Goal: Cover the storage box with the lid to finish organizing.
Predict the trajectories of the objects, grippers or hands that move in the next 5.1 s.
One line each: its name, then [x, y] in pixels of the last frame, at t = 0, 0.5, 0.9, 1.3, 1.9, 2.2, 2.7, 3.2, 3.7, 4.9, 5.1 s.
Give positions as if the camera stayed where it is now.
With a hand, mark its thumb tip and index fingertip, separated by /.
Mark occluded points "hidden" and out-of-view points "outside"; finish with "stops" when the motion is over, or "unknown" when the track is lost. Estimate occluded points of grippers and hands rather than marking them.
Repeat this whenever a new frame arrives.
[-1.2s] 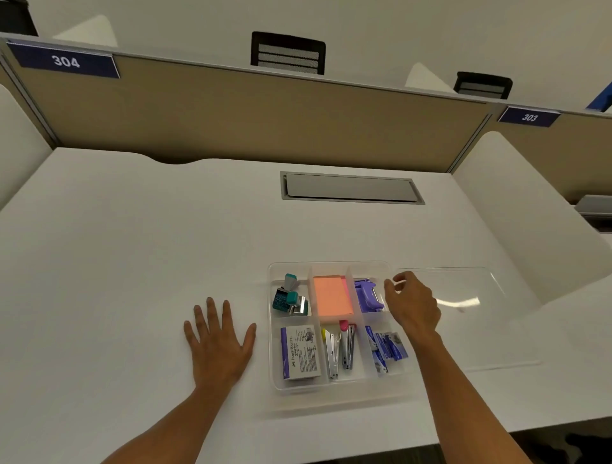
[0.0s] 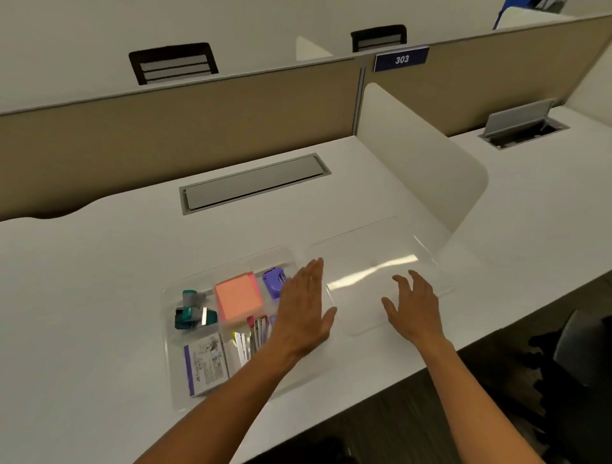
clear plastic lid: [375, 271] [375, 271] [376, 270] [393, 271] [390, 243] [359, 223] [262, 284] [253, 311] [249, 313] [254, 308] [254, 308]
left hand: [337, 305]/[318, 260] [371, 344]/[369, 299] [360, 329]/[363, 314] [371, 297]/[369, 289] [331, 217]/[340, 214] [267, 184]/[276, 185] [156, 236]/[153, 227] [179, 314]/[172, 304] [174, 312]/[169, 302] [186, 305]/[168, 307] [177, 302]/[170, 301]
right hand: [384, 299]/[397, 278] [412, 292]/[440, 270] [420, 295]/[443, 280] [460, 277]/[468, 270] [466, 245]/[477, 238] [424, 235]/[413, 237] [330, 272]/[331, 255] [317, 289]/[315, 275] [300, 300]/[307, 280] [311, 294]/[314, 279] [312, 293]/[315, 278]

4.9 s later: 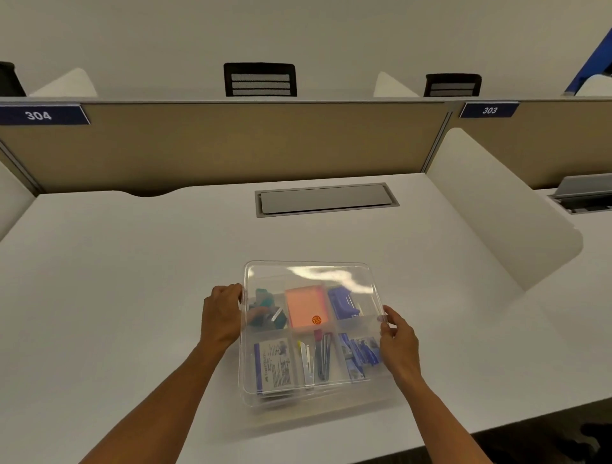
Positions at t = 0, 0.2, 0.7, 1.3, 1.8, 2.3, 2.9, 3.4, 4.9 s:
clear plastic lid: [316, 321] [316, 321] [314, 327] [311, 329] [311, 329] [310, 329] [312, 323] [311, 324] [300, 297]
left hand: [261, 304]/[244, 302] [252, 300]/[244, 297] [238, 299]/[236, 290] [249, 310]/[240, 290] [287, 313]/[268, 283] [286, 311]/[265, 284] [290, 315]/[270, 287] [298, 350]/[272, 312] [277, 290]/[257, 264]
right hand: [382, 321]/[384, 308] [383, 321]/[385, 307] [379, 323]/[382, 306] [375, 327]/[378, 309] [326, 309]/[344, 276] [322, 309]/[343, 277] [334, 313]/[347, 278] [334, 344]/[348, 301] [323, 290]/[333, 271]

